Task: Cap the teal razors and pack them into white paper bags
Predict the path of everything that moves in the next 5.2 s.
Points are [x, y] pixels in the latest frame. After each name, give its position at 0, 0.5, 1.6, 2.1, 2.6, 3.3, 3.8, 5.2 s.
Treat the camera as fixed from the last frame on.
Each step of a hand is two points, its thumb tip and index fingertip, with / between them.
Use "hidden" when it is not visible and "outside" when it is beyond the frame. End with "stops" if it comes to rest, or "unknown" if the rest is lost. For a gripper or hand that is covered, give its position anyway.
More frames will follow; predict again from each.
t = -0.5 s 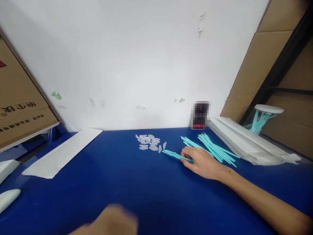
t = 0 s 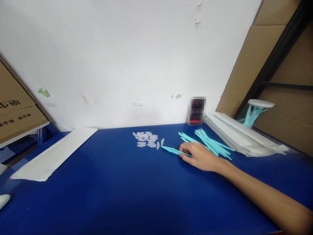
teal razor: [174, 151] [175, 152] [177, 159] [177, 159] [170, 158] [163, 166] [171, 166] [170, 168]
teal razor: hidden hidden [172, 148] [164, 148] [172, 153] [163, 160] [178, 158] [168, 154]
teal razor: hidden hidden [176, 143] [168, 146] [175, 152] [169, 155] [178, 139] hidden
translucent razor cap: [158, 146] [158, 146] [154, 164] [154, 160] [155, 159] [154, 164] stops
right hand: [181, 154]/[185, 158] [181, 154]/[185, 157] [182, 147]/[184, 151] [177, 150]/[177, 154] [180, 156]/[184, 160] [171, 164]/[175, 171] [180, 145]/[182, 148] [178, 155]/[168, 154]

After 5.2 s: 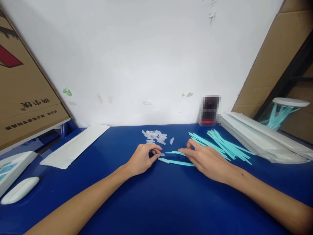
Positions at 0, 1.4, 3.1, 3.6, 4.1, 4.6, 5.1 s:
teal razor: [178, 153] [175, 156] [182, 165] stops
teal razor: hidden hidden [184, 154] [183, 149] [181, 151] [177, 151] [178, 146]
translucent razor cap: [162, 154] [162, 155] [166, 160] stops
translucent razor cap: hidden hidden [151, 144] [152, 144] [155, 150] [154, 149] [160, 152]
right hand: [189, 155]/[178, 152] [186, 156]/[179, 155] [191, 150]/[192, 151] [189, 152]/[192, 154] [188, 151]/[188, 155] [185, 153]/[186, 160] [186, 148]/[186, 153]

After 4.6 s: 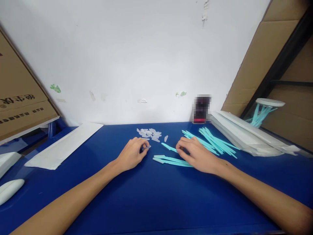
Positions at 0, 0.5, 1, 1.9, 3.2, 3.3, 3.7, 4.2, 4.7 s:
teal razor: [171, 148] [172, 143] [169, 150] [176, 153] stops
teal razor: hidden hidden hidden [191, 138] [172, 141] [171, 141] [171, 143] [170, 145] [173, 137]
teal razor: hidden hidden hidden [191, 135] [176, 138] [176, 138] [174, 140] [172, 137] [178, 133]
translucent razor cap: [149, 147] [154, 150] [158, 151] [162, 152] stops
translucent razor cap: hidden hidden hidden hidden [154, 146] [155, 145] [156, 144] [159, 145] [164, 136]
left hand: [149, 148]/[149, 148] [152, 149]/[152, 151] [155, 151]/[157, 152] [152, 148]/[157, 141] [152, 147]/[152, 148] [152, 146]/[152, 147] [152, 145]/[154, 146] [157, 147]/[159, 147] [148, 145]/[151, 139]
right hand: [178, 149]/[179, 156] [179, 144]/[179, 150] [176, 150]/[176, 152] [190, 139]/[192, 137] [182, 144]/[181, 146] [181, 144]/[181, 147] [180, 145]/[177, 146] [178, 144]/[176, 146] [183, 139]/[182, 142]

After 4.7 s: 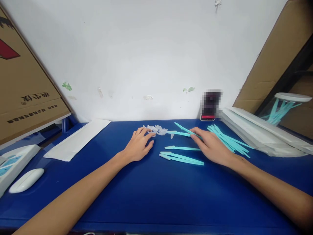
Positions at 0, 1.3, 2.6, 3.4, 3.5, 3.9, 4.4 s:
teal razor: [180, 133] [183, 148] stops
teal razor: [185, 129] [178, 141] [185, 147] stops
teal razor: hidden [192, 136] [192, 136] [192, 134] [192, 134] [182, 130] [176, 140]
teal razor: hidden hidden [198, 130] [198, 129] [198, 130] [186, 132] [180, 137]
translucent razor cap: hidden [157, 138] [171, 143] stops
translucent razor cap: hidden hidden hidden hidden [159, 135] [156, 141] [158, 146]
left hand: [154, 141]/[157, 135] [158, 138]/[158, 139] [161, 144]/[163, 143] [158, 139]/[168, 137] [154, 142]/[162, 140] [153, 145]/[153, 145] [154, 145]/[157, 144]
right hand: [190, 135]/[189, 138] [186, 144]/[189, 152] [200, 138]/[201, 139] [199, 137]/[202, 141] [199, 138]/[202, 141] [193, 136]/[191, 136] [188, 140]/[184, 140]

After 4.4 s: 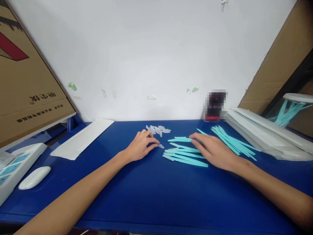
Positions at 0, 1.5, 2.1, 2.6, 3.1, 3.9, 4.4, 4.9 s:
teal razor: [180, 140] [180, 145] [185, 147] [185, 147] hidden hidden hidden hidden
teal razor: [184, 138] [182, 138] [185, 138] [184, 139] [178, 145] [182, 143] [189, 146] [189, 146]
translucent razor cap: [161, 146] [169, 144] [174, 144] [174, 144] hidden hidden hidden hidden
translucent razor cap: hidden hidden [149, 136] [155, 132] [164, 144] [174, 143] stops
left hand: [158, 145]/[160, 144] [165, 148]/[169, 147] [148, 140]/[152, 139] [156, 140]/[160, 134] [165, 145]/[163, 143] [195, 187]/[211, 189] unknown
right hand: [192, 141]/[188, 141] [190, 144]/[187, 145] [194, 142]/[195, 145] [193, 144]/[191, 146] [189, 149]/[183, 148] [191, 146]/[188, 144] [215, 131]/[216, 131] [217, 137]/[221, 138]

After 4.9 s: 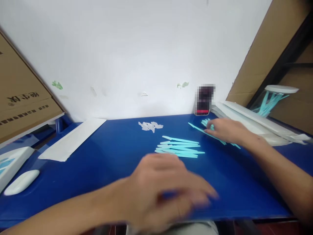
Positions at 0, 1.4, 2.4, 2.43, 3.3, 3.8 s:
teal razor: [179, 155] [179, 155] [178, 165] stops
teal razor: [176, 151] [176, 151] [183, 160] [184, 160] [182, 160] [181, 161]
teal razor: [204, 132] [182, 133] [178, 136] stops
right hand: [206, 130]/[210, 131] [190, 136]/[191, 138] [187, 139]/[188, 140] [187, 138]/[188, 140] [188, 137]/[187, 139] [189, 136]/[188, 137]

